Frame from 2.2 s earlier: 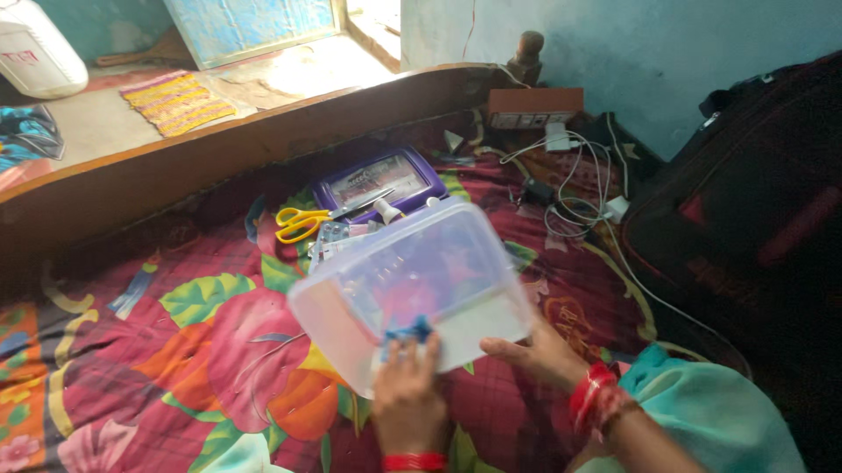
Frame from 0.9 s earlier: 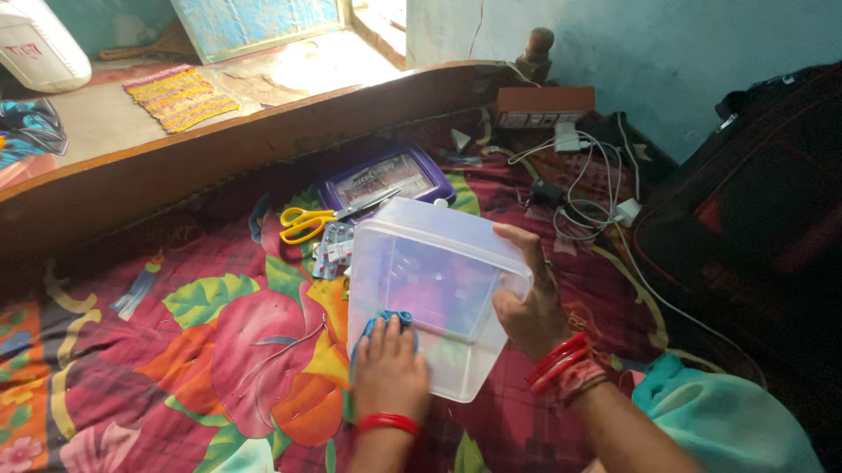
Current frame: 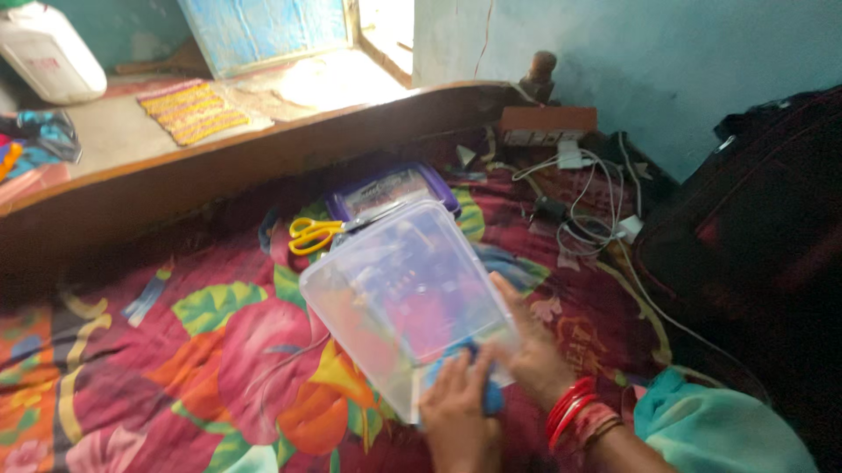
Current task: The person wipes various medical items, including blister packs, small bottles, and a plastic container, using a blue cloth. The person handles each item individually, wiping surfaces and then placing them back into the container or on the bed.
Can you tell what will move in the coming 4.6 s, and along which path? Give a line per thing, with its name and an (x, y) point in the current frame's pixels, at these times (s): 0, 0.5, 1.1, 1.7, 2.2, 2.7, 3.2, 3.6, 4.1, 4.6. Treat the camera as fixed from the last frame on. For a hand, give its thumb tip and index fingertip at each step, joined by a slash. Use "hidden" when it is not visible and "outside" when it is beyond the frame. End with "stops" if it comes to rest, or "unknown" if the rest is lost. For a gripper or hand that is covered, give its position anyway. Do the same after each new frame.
clear plastic container: (408, 305) (458, 334) (443, 324) (446, 326) (444, 327) (444, 331) (436, 327) stops
blue cloth: (466, 371) (406, 350) (421, 358) (438, 367) (455, 360) (406, 348) (482, 364) (394, 349) (482, 358) (399, 354)
left hand: (482, 399)/(483, 349) (403, 365)/(397, 336) (458, 387)/(465, 376) (414, 352)/(410, 337) (465, 372)/(435, 343) (406, 358)/(385, 342) (496, 395)/(497, 364) (396, 368)/(395, 339) (487, 383)/(497, 351) (404, 383)/(411, 353)
right hand: (488, 341)/(493, 271) (534, 310)/(500, 265) (520, 322)/(485, 267) (519, 314)/(489, 264) (515, 319)/(488, 267) (502, 326)/(481, 273) (498, 329)/(476, 274) stops

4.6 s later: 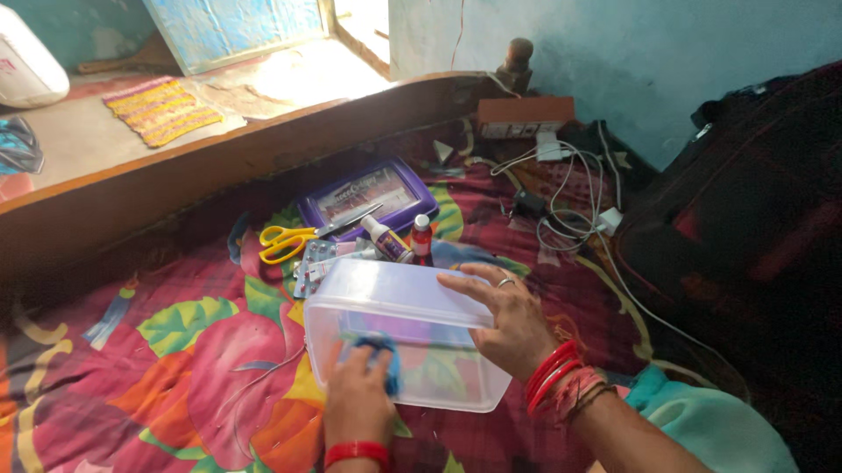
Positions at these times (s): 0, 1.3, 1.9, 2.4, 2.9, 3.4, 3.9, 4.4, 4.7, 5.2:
clear plastic container: (407, 334) (398, 329) (395, 330) (386, 318) (422, 323) (435, 303) (432, 310) (430, 315) (428, 312) (435, 312)
blue cloth: (379, 357) (457, 368) (450, 377) (462, 365) (407, 340) (465, 362) (454, 359) (389, 352) (437, 358) (446, 392)
left hand: (384, 387)/(391, 356) (462, 389)/(458, 356) (472, 431)/(455, 365) (465, 388)/(458, 349) (394, 373)/(400, 339) (467, 391)/(459, 354) (462, 389)/(452, 352) (393, 381)/(385, 360) (442, 379)/(440, 356) (443, 435)/(455, 389)
right hand: (475, 326)/(445, 277) (466, 319)/(437, 273) (470, 319)/(434, 269) (428, 329)/(414, 212) (467, 328)/(419, 265) (449, 299)/(441, 256) stops

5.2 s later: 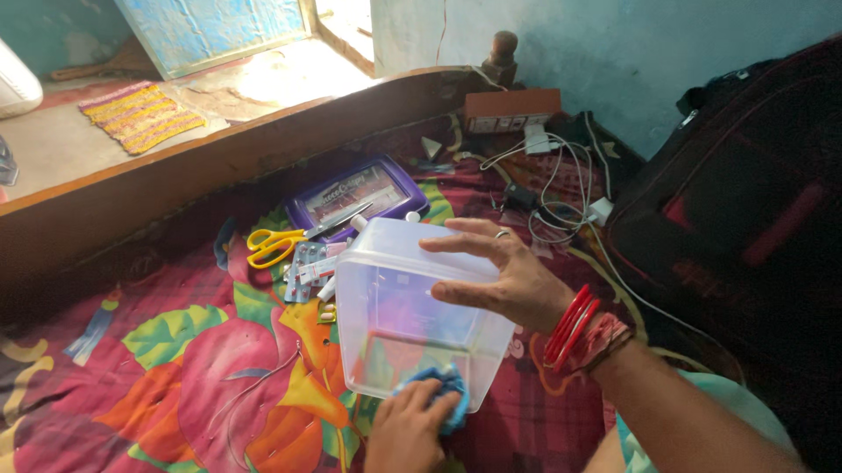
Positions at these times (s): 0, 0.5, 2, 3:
blue cloth: (441, 393) hidden (445, 269) (450, 320)
left hand: (439, 437)/(450, 390) (476, 291)/(471, 250) (466, 320)/(485, 274) (468, 351)/(455, 304)
right hand: (436, 299)/(425, 253) (446, 270)/(433, 240) (450, 247)/(436, 229) (466, 249)/(453, 223)

